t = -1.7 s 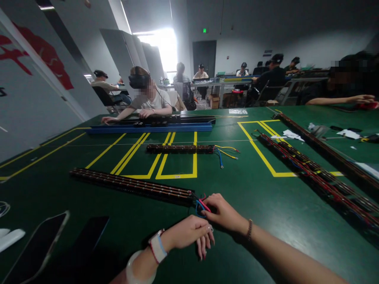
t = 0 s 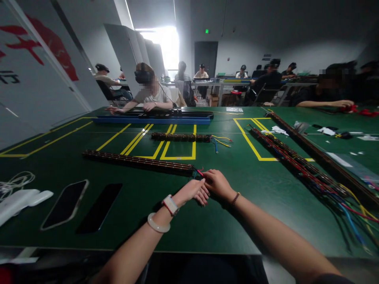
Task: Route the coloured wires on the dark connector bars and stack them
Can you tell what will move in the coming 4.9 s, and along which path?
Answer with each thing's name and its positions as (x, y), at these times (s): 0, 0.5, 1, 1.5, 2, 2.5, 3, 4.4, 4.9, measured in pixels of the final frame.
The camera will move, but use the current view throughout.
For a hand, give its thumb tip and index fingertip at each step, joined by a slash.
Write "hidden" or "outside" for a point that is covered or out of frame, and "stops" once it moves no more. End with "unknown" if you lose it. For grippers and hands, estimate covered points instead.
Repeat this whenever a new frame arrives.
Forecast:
left hand: (207, 177)/(208, 195) (204, 171)/(206, 176) (204, 173)/(205, 179) (205, 175)/(205, 183) (206, 177)/(204, 182) (203, 176)/(202, 184) (201, 178)/(197, 183) (198, 174)/(199, 183) (201, 169)/(203, 176)
right hand: (203, 180)/(201, 178) (203, 181)/(201, 177) (203, 181)/(201, 178) (208, 169)/(206, 169) (207, 166)/(204, 162) (208, 171)/(205, 166) (206, 172)/(203, 163) (203, 181)/(201, 177) (202, 180)/(198, 173)

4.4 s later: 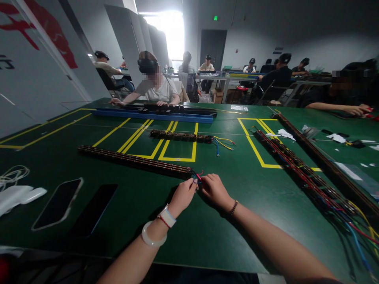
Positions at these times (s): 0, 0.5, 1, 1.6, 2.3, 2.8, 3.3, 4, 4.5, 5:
left hand: (197, 181)/(197, 190) (200, 176)/(202, 181) (202, 175)/(202, 180) (203, 179)/(201, 182) (198, 181)/(197, 185) (198, 179)/(198, 187) (198, 177)/(198, 190) (200, 176)/(206, 181) (202, 176)/(203, 182) (205, 179)/(205, 183)
right hand: (202, 187)/(200, 183) (200, 187)/(197, 179) (202, 185)/(198, 176) (208, 169)/(204, 167) (211, 170)/(206, 167) (205, 177)/(202, 167) (201, 183)/(201, 169) (202, 180)/(203, 183) (199, 191)/(203, 186) (210, 169)/(209, 168)

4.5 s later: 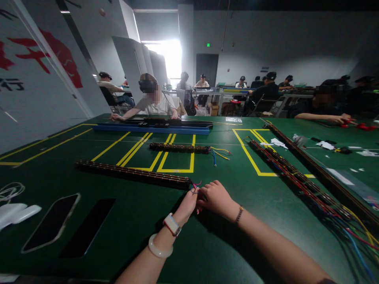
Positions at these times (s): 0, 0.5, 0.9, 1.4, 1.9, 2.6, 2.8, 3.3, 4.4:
left hand: (201, 186)/(202, 193) (204, 189)/(204, 194) (204, 190)/(202, 191) (197, 190)/(196, 194) (199, 189)/(198, 194) (193, 182)/(196, 190) (193, 180)/(197, 187) (198, 183)/(200, 194) (202, 190)/(201, 193)
right hand: (198, 202)/(203, 197) (209, 179)/(208, 178) (208, 178)/(206, 177) (208, 179)/(205, 176) (206, 182)/(204, 175) (198, 189)/(202, 189) (199, 187)/(200, 189) (197, 195)/(197, 194) (208, 180)/(204, 177)

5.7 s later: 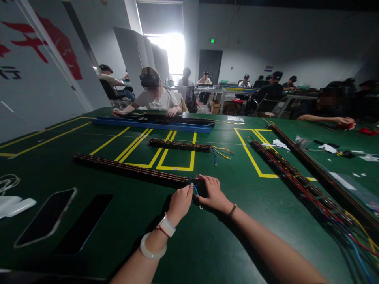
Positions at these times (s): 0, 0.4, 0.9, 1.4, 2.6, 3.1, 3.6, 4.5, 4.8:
right hand: (198, 197)/(199, 177) (197, 193)/(198, 192) (198, 197)/(196, 195) (199, 196)/(200, 195) unknown

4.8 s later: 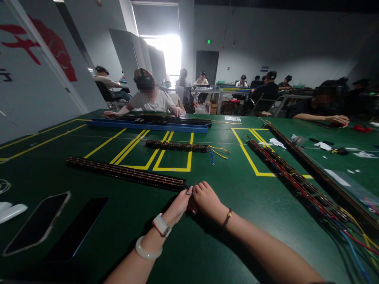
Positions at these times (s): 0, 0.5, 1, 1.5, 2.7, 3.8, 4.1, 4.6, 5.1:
left hand: (195, 185)/(198, 192) (194, 185)/(198, 192) (196, 189)/(197, 192) (194, 189)/(193, 198) (189, 189)/(190, 198) (195, 186)/(195, 192) (196, 186)/(197, 195) (198, 191)/(198, 196) (194, 194)/(192, 200)
right hand: (194, 197)/(193, 193) (196, 197)/(197, 195) (204, 178)/(199, 177) (202, 180)/(200, 176) (194, 197)/(198, 178) (194, 193)/(196, 195) (197, 191)/(196, 189) (201, 182)/(196, 176) (201, 184)/(198, 178)

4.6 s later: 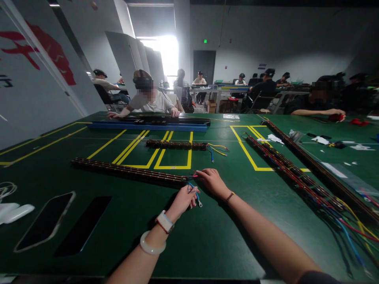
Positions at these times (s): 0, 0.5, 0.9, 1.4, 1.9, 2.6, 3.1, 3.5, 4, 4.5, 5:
left hand: (199, 187)/(198, 192) (195, 190)/(193, 196) (193, 183)/(192, 197) (189, 182)/(186, 195) (180, 177)/(174, 189) (173, 174)/(170, 188) (200, 193)/(192, 208) (201, 190)/(202, 196) (198, 186)/(199, 191) (201, 189)/(199, 190) (198, 190)/(196, 191)
right hand: (201, 179)/(197, 173) (202, 181)/(198, 175) (201, 181)/(198, 176) (193, 196)/(197, 175) (194, 192)/(198, 182) (194, 192)/(198, 185) (196, 189)/(198, 187) (198, 186)/(199, 186) (196, 190)/(197, 191) (201, 175)/(196, 173) (208, 177)/(204, 172)

